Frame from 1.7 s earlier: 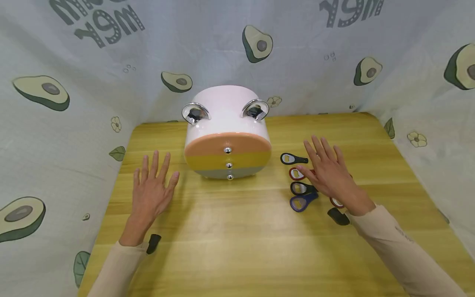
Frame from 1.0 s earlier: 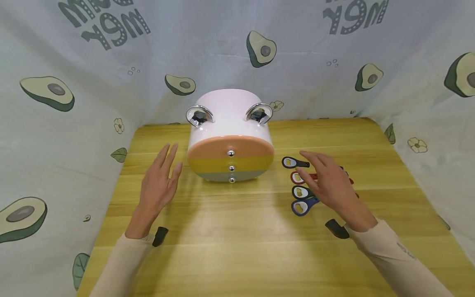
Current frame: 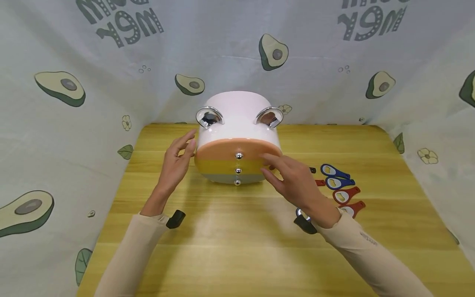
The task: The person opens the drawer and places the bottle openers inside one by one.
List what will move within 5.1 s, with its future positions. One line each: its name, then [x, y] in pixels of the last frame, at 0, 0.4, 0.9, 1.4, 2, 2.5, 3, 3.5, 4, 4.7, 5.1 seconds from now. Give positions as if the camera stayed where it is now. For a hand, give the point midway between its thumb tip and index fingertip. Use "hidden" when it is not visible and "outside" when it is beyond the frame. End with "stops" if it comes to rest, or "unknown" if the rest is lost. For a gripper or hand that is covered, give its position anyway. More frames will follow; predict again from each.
orange drawer: [239, 151] [239, 151] [238, 151] [238, 152] [238, 162] [238, 169] [239, 175] stops
left hand: [204, 136] [209, 131] stops
right hand: [271, 167] [255, 164] [246, 162] [245, 163] [246, 176] [246, 186] [247, 193] [247, 194] [276, 203] [315, 213] [316, 220]

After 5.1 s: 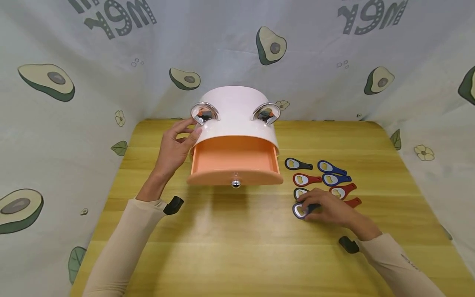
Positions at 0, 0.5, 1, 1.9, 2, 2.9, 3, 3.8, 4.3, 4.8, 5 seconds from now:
blue bottle opener: [305, 209] [305, 211] [308, 199] [288, 157] [277, 155] [215, 151] [214, 160] [221, 162] stops
right hand: [313, 218] [311, 218] [314, 207] [292, 164] [282, 162] [219, 157] [220, 154] [266, 144] [296, 148] [312, 170] [314, 176]

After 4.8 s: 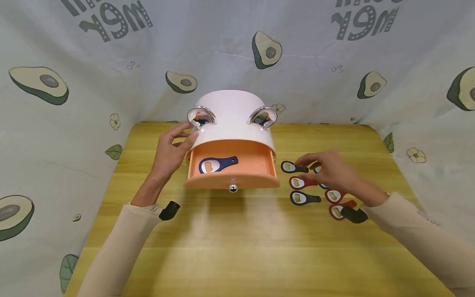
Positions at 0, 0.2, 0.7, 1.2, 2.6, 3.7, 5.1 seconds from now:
black bottle opener: [304, 198] [304, 198] [304, 198] [302, 198] [303, 169] [266, 154] [247, 166]
right hand: [308, 172] [309, 178] [307, 197] [308, 201] [308, 174] [273, 162] [262, 186]

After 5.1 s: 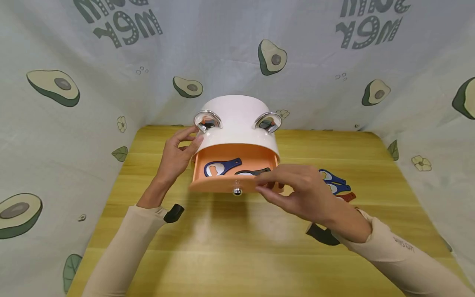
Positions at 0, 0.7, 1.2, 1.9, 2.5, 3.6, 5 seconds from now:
orange drawer: [237, 180] [236, 179] [236, 170] [236, 157] stops
yellow drawer: hidden hidden hidden [231, 172] [231, 172] [234, 172] [237, 189]
right hand: [266, 189] [244, 197] [244, 185] [244, 168] [246, 168] [242, 179] [244, 205]

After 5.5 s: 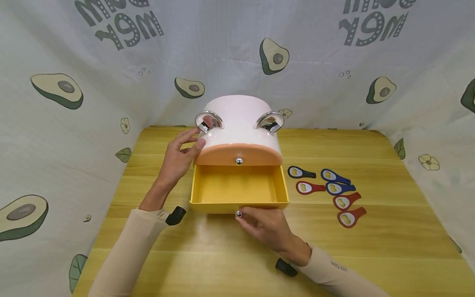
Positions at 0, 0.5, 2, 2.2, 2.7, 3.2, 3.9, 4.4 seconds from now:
red bottle opener: [351, 217] [351, 217] [350, 216] [350, 216] [350, 217] [346, 218] [330, 200] [303, 184]
right hand: [247, 217] [250, 220] [349, 215] [352, 221] [352, 227] [348, 224] [330, 205] [303, 190]

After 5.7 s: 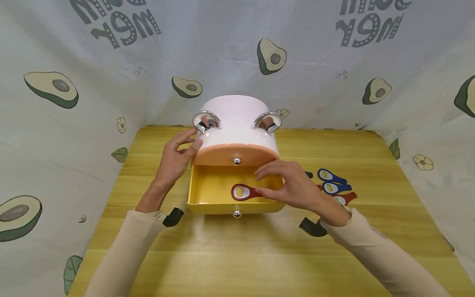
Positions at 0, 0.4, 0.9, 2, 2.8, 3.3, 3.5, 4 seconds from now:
red bottle opener: [344, 200] [344, 200] [344, 200] [342, 200] [340, 205] [331, 196] [324, 192] [293, 179]
right hand: [266, 188] [292, 186] [324, 187] [347, 208] [342, 211] [332, 200] [325, 196] [293, 187]

